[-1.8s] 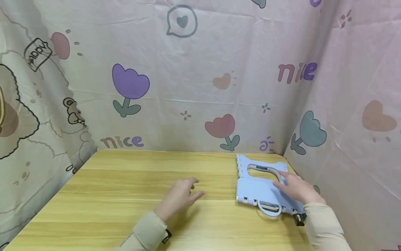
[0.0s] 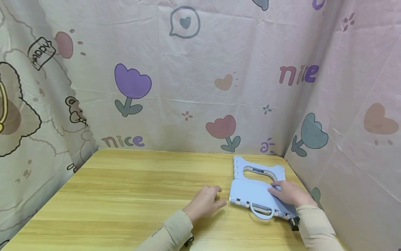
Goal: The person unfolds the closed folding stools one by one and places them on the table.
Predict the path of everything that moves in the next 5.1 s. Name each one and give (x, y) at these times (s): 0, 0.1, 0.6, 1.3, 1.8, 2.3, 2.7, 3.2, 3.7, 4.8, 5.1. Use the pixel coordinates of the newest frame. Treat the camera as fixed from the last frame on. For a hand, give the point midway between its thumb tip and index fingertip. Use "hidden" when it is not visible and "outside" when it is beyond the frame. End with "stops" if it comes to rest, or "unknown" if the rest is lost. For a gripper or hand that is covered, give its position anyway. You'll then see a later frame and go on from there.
light blue folding stool: (260, 188) (258, 188) (246, 188) (232, 192) (219, 196) (208, 198) (201, 200) (195, 201) (192, 202) stops
left hand: (221, 200) (220, 200) (214, 203) (198, 199) (180, 196) (168, 190) (162, 187) (159, 183) (156, 180) (150, 198) (151, 200)
right hand: (267, 189) (266, 189) (253, 191) (242, 197) (230, 205) (220, 216) (212, 224) (199, 229) (193, 235) (204, 221) (203, 221)

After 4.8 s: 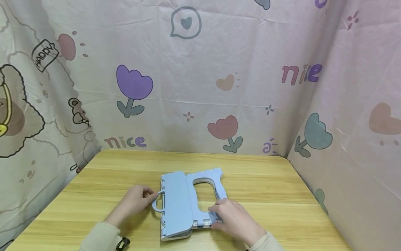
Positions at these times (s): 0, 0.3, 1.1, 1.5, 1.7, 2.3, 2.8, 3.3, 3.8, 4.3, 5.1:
light blue folding stool: (191, 204) (191, 203) (188, 204) (187, 201) (187, 199) (187, 192) (188, 185) (192, 180) (196, 177) (201, 175) (207, 175)
left hand: (152, 199) (152, 200) (151, 200) (150, 195) (150, 191) (148, 177) (150, 171) (163, 167) (171, 161) (181, 162) (197, 170)
right hand: (206, 222) (205, 222) (200, 226) (198, 225) (198, 224) (196, 218) (195, 213) (196, 208) (198, 204) (199, 203) (201, 202)

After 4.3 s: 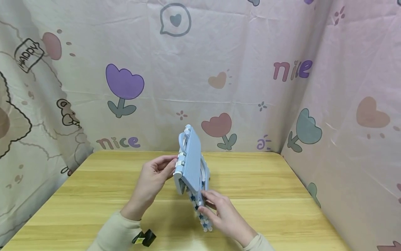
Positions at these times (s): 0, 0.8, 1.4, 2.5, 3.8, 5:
light blue folding stool: (194, 174) (200, 174) stops
left hand: (173, 162) (190, 169) (192, 189) (196, 193) (192, 193) (185, 193)
right hand: (193, 202) (194, 201) (195, 200) (196, 201) (205, 200) (212, 199)

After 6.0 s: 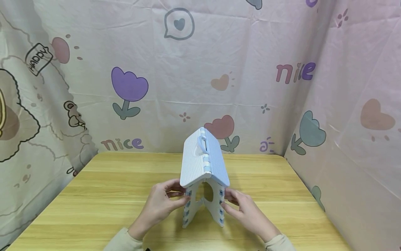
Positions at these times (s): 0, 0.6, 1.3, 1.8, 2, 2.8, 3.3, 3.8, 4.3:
left hand: (185, 193) (184, 193) (182, 192) (169, 165) (176, 157) (190, 156) (191, 157) unknown
right hand: (216, 199) (217, 199) (215, 200) (230, 175) (226, 164) (208, 155) stops

